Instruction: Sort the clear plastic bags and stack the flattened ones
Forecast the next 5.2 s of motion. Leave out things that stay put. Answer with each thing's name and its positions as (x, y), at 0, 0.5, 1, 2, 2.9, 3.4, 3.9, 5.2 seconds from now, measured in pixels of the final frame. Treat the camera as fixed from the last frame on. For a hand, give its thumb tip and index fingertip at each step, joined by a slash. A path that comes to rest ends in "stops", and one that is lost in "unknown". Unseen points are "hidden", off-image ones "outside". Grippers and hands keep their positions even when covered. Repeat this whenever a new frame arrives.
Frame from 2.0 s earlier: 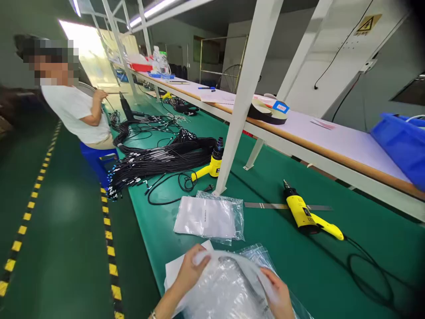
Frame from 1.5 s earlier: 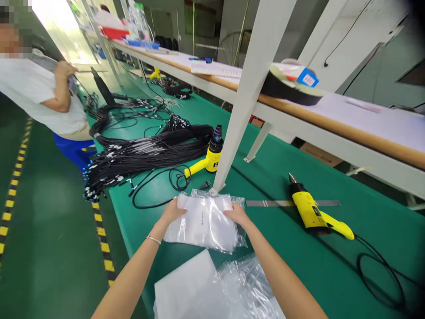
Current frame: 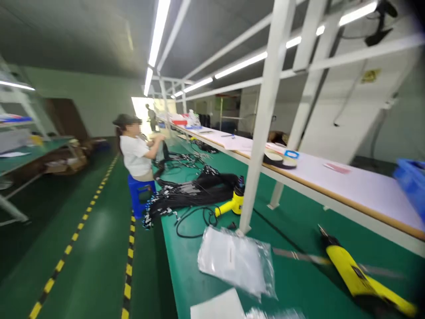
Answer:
stack of clear plastic bags: hidden hidden outside outside (237, 250) (240, 255) stops

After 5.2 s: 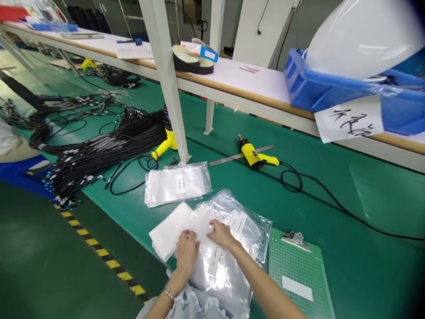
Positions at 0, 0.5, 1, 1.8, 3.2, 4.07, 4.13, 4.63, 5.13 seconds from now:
stack of clear plastic bags: (211, 253) (216, 242) (222, 230) (254, 198) (178, 183) stops
stack of clear plastic bags: hidden hidden hidden (215, 243) (215, 243) (214, 261) (215, 261) (200, 246) (208, 243)

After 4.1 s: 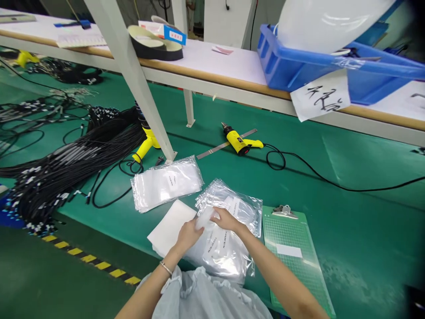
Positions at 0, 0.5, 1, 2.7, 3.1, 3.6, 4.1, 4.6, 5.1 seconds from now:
stack of clear plastic bags: (216, 246) (198, 241) (207, 235) (239, 230) (233, 213) (229, 210) (245, 223) (242, 210) (230, 213)
left hand: (204, 227)/(203, 224) (220, 223)/(219, 196) (205, 218)/(202, 197) (217, 226)/(215, 227) (221, 199)/(212, 192) (218, 194)/(213, 189) (237, 215)/(240, 221) (225, 208)/(221, 203) unknown
right hand: (207, 217)/(207, 214) (247, 198)/(219, 202) (236, 217)/(228, 215) (257, 231)/(256, 231) (249, 219)/(249, 219) (250, 218)/(253, 218) (257, 218)/(256, 218) (269, 220)/(268, 217) (273, 215)/(267, 206)

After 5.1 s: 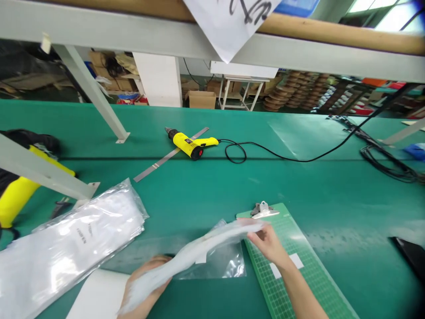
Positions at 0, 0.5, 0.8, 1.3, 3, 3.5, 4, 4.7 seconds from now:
stack of clear plastic bags: (193, 254) (186, 264) (185, 268) (186, 275) (76, 253) (61, 257) (70, 235) (62, 247)
right hand: (249, 233)/(239, 219) (227, 226)/(229, 238) (229, 239)/(230, 244) (232, 255)/(233, 260) (110, 207)/(116, 206) (90, 216)/(98, 213) (96, 212)/(105, 207) (98, 219)/(104, 215)

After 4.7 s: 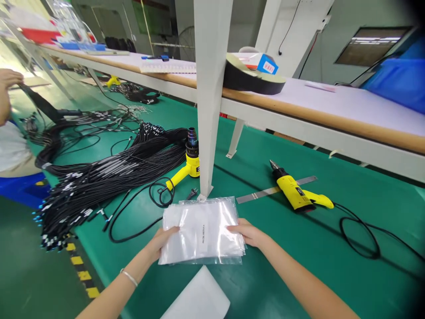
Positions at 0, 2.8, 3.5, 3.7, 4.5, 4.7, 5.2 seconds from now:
stack of clear plastic bags: (201, 231) outside outside outside hidden hidden hidden
single clear plastic bag: (222, 260) (222, 260) (216, 221) (225, 224) outside outside outside
right hand: (225, 228)/(224, 224) outside (184, 229)/(188, 226) (207, 243)/(210, 245) unknown

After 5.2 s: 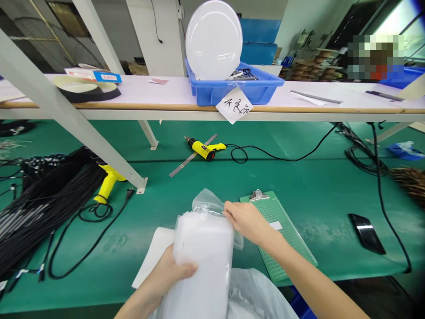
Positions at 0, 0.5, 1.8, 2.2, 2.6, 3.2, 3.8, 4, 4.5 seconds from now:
stack of clear plastic bags: (201, 266) (206, 270) (208, 268) (202, 269) (206, 278) (215, 279) (220, 279) stops
single clear plastic bag: (210, 206) (230, 201) (219, 208) (215, 211) (221, 221) (224, 235) (226, 253) (227, 260) (224, 263)
left hand: (199, 265)/(200, 244) (207, 263)/(207, 241) (211, 263)/(216, 226) (208, 259)/(208, 232) (210, 258)/(211, 239) (216, 255)/(214, 241) (217, 254)/(213, 248) (216, 254)/(206, 240) (198, 252)/(196, 243)
right hand: (229, 212)/(233, 220) (221, 218)/(222, 226) (244, 230)/(236, 223) (227, 232)/(223, 237) (217, 244)/(210, 250) (231, 241)/(225, 247) (237, 240)/(224, 243) (237, 256)/(223, 260) (237, 265)/(229, 270)

